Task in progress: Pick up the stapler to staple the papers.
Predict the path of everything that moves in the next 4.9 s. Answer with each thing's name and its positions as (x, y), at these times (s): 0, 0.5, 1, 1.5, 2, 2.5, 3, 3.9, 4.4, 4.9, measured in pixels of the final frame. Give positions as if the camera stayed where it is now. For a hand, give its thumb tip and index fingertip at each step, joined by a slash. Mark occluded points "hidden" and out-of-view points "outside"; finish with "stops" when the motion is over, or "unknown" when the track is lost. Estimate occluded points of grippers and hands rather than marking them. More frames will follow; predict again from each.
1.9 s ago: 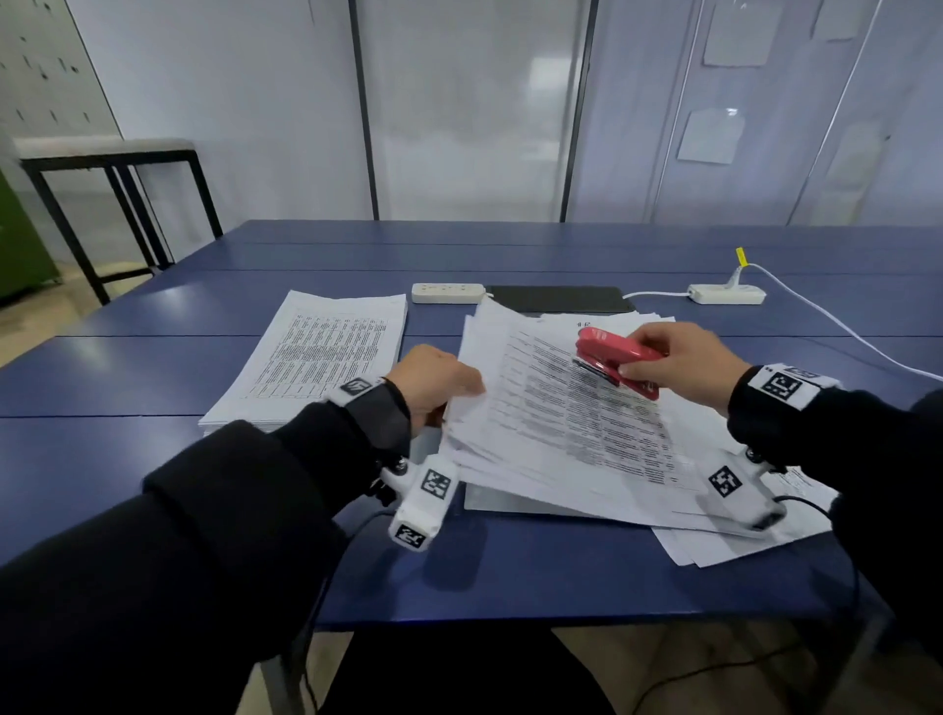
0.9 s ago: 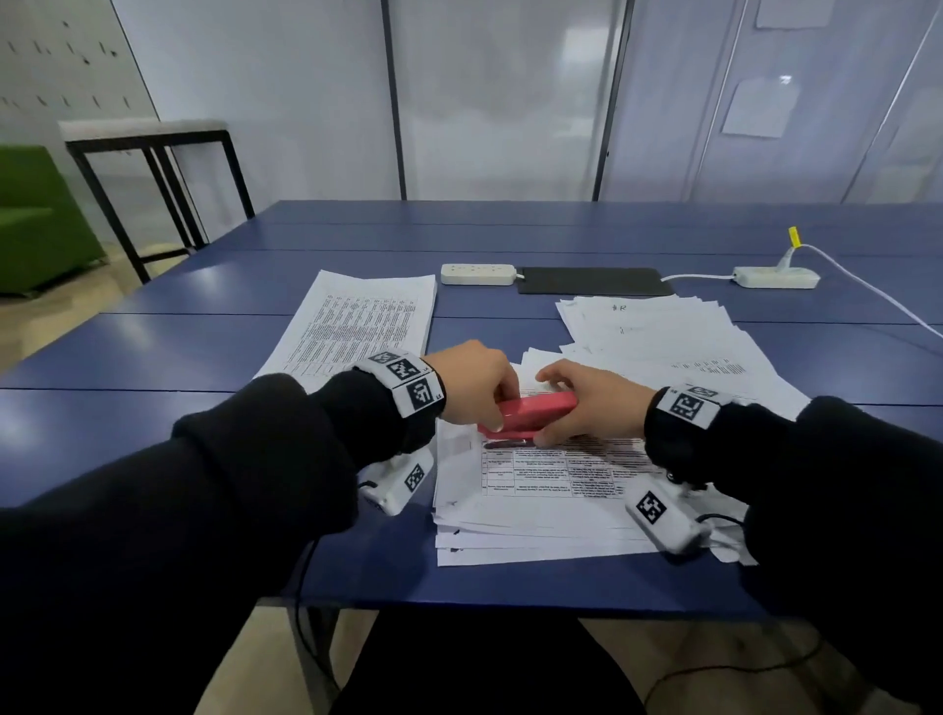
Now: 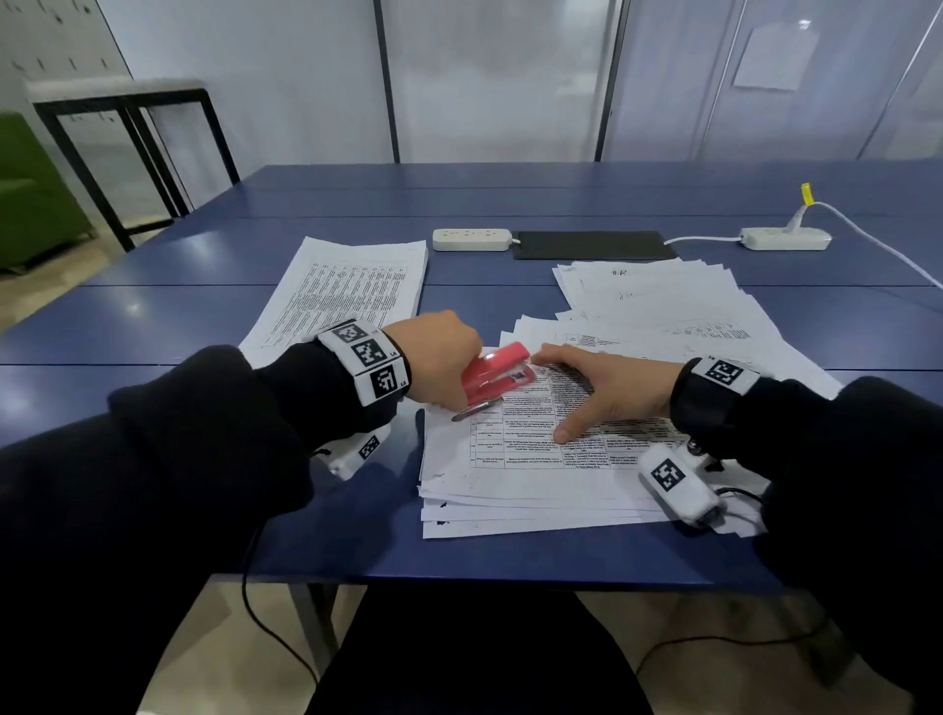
red stapler: (494, 376) (493, 378) (488, 385) (463, 389) (475, 381) (510, 350) (500, 367) hidden hidden hidden
left hand: (459, 396)/(454, 380) (458, 392)/(451, 380) (450, 394)/(443, 380) (430, 405)/(421, 388) (438, 377)/(457, 358) (498, 388)/(501, 368) (477, 391)/(473, 385) unknown
right hand: (553, 440)/(530, 363) (551, 444)/(531, 363) (552, 438)/(534, 360) (552, 440)/(533, 361) (505, 308)/(503, 334) (511, 339)/(495, 366) (500, 359)/(493, 380) unknown

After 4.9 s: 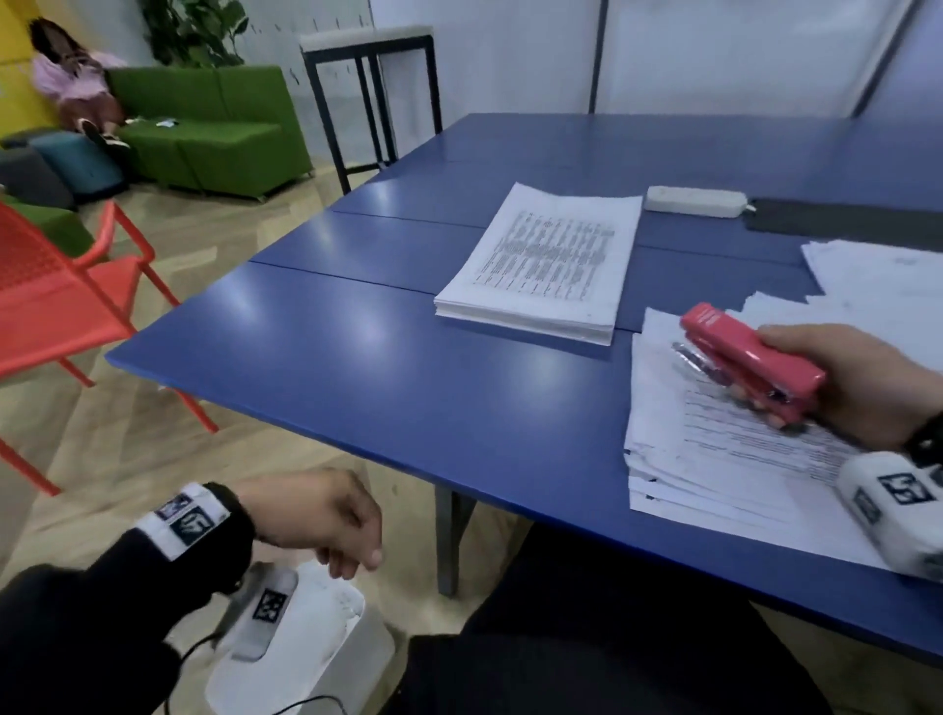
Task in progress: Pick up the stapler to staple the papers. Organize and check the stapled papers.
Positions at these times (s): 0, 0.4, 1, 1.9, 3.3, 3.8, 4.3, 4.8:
red stapler: hidden (745, 360) (503, 340) (565, 356) stops
set of printed sheets: (774, 427) (774, 427) (774, 427) (807, 447) (792, 175) (803, 161) (805, 192) (805, 159)

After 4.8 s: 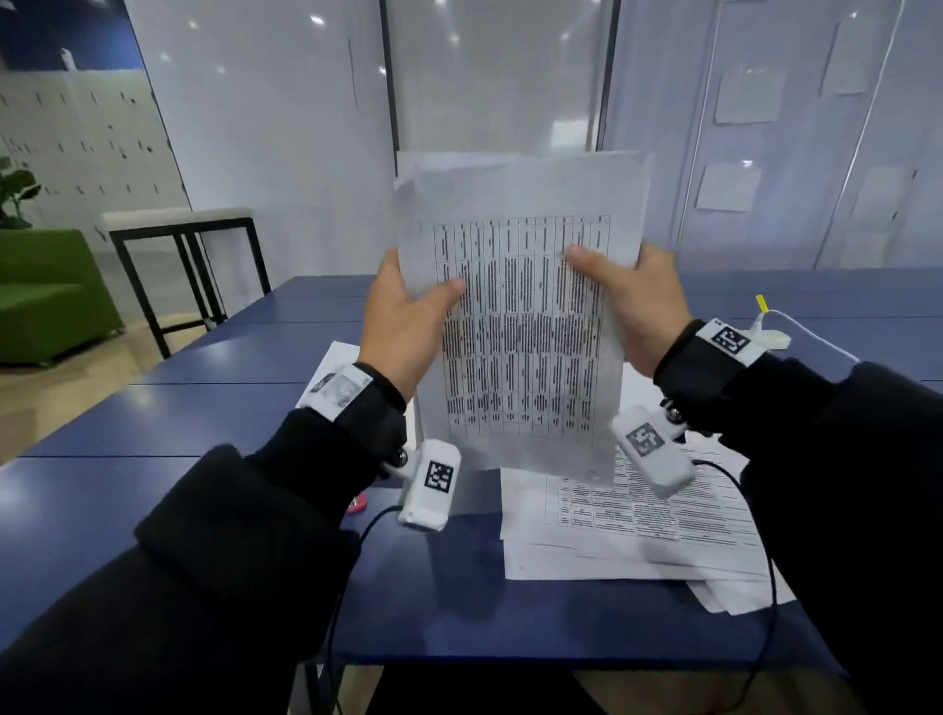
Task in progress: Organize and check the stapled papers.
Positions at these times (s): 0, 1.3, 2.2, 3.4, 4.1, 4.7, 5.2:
red stapler: (357, 503) (357, 503) (357, 503) (357, 503) (357, 503) (323, 509) (297, 513)
set of printed sheets: (519, 321) (511, 356) (505, 342) (494, 358) (493, 370) (437, 448) (104, 534)
left hand: (459, 282)/(440, 255) (456, 268)/(448, 258) (470, 315)/(450, 302) (460, 381)/(459, 385) (450, 400)/(454, 392) (386, 446)/(391, 429) (41, 532)/(49, 522)
right hand: (568, 257)/(569, 246) (561, 273)/(565, 270) (547, 305)/(545, 305) (532, 354)/(530, 351) (522, 362)/(537, 391) (474, 423)/(468, 431) (288, 497)/(309, 464)

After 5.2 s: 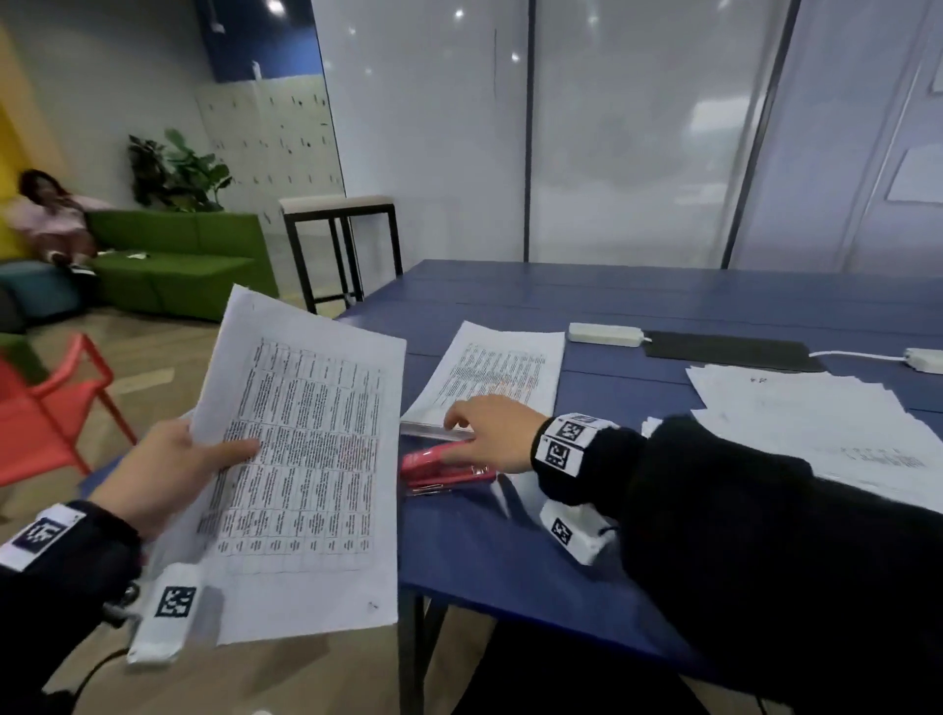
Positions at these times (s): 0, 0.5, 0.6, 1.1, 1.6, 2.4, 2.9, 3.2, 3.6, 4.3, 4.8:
red stapler: (443, 469) (534, 405) (589, 378) (650, 397) (644, 400) (643, 389) (650, 395) (716, 461) (731, 442) stops
set of printed sheets: (295, 457) (327, 510) (375, 514) (471, 524) (479, 506) (492, 510) (477, 498) (469, 466) (500, 462) (479, 350) (493, 374)
left hand: (259, 445)/(263, 439) (300, 480)/(295, 479) (352, 486)/(339, 480) (456, 472)/(437, 475) (462, 456)/(449, 457) (474, 459)/(470, 461) (454, 449)/(451, 453) (441, 453)/(439, 430) (461, 450)/(462, 439) (417, 391)/(415, 368) (430, 401)/(432, 394)
right hand: (434, 453)/(449, 428) (519, 377)/(526, 393) (585, 347)/(580, 359) (648, 347)/(641, 381) (665, 346)/(630, 380) (662, 345)/(644, 376) (639, 352)/(630, 381) (660, 438)/(696, 456) (622, 424)/(638, 409) (525, 391)/(522, 389) (532, 421)/(546, 403)

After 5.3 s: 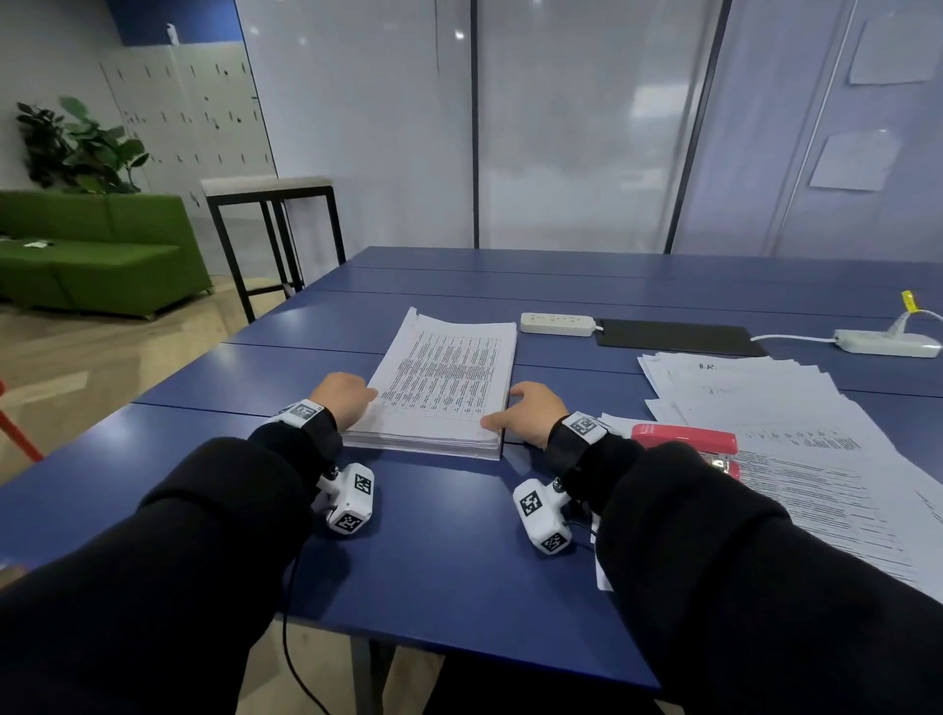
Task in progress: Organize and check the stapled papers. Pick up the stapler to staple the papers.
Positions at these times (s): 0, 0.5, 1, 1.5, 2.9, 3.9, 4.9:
red stapler: (685, 445) (685, 445) (685, 445) (673, 472) (687, 479) (669, 490) (636, 497)
set of printed sheets: (619, 431) (619, 431) (619, 431) (727, 551) (716, 539) stops
left hand: (369, 392)/(362, 401) (370, 391)/(369, 393) (509, 381)/(512, 375) (619, 533)/(630, 521) (653, 516)/(633, 495) (632, 516)/(618, 503) (616, 534)/(603, 510)
right hand: (487, 423)/(499, 412) (486, 426)/(489, 425) (628, 399)/(640, 398) (692, 484)/(669, 462) (731, 548)/(705, 453) (736, 549)/(711, 449) (734, 549)/(710, 446)

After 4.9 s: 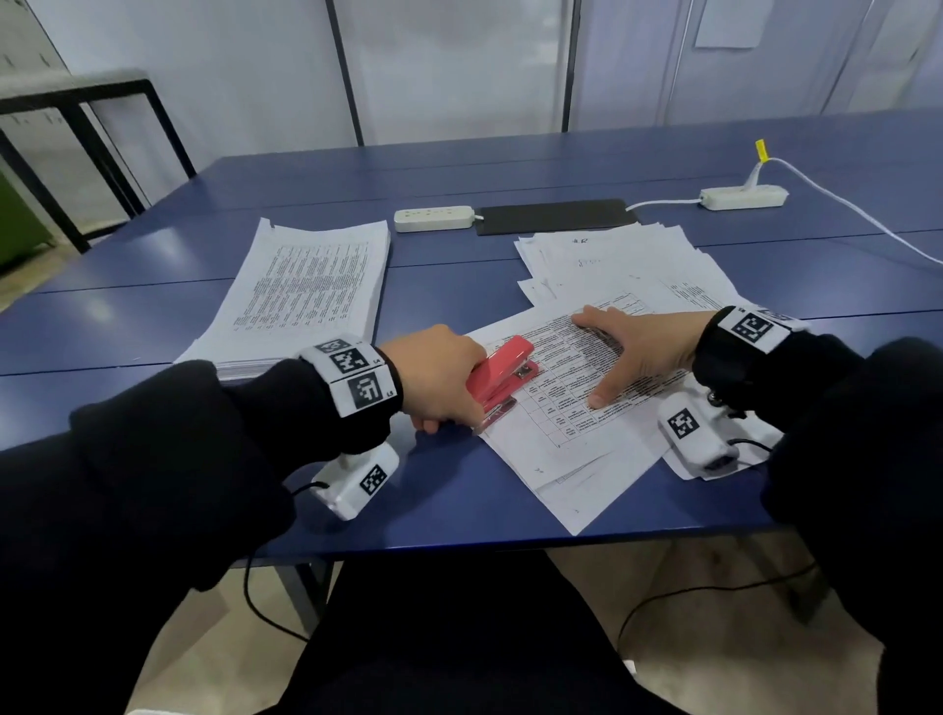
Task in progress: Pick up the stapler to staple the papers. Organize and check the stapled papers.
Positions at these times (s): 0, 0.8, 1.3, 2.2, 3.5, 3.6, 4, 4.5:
red stapler: (500, 376) (377, 381) (336, 392) (285, 397) (332, 397) stops
set of printed sheets: (582, 398) (582, 398) (582, 398) (582, 398) (582, 398) (582, 398) (572, 395) (538, 249)
left hand: (478, 414)/(466, 394) (344, 410)/(344, 393) (315, 429)/(299, 400) (264, 440)/(274, 418) outside outside (348, 422)/(349, 418) (432, 287)/(415, 246)
right hand: (589, 405)/(574, 316) (541, 327)/(529, 280) (539, 364)/(497, 316) (261, 378)/(291, 408) unknown

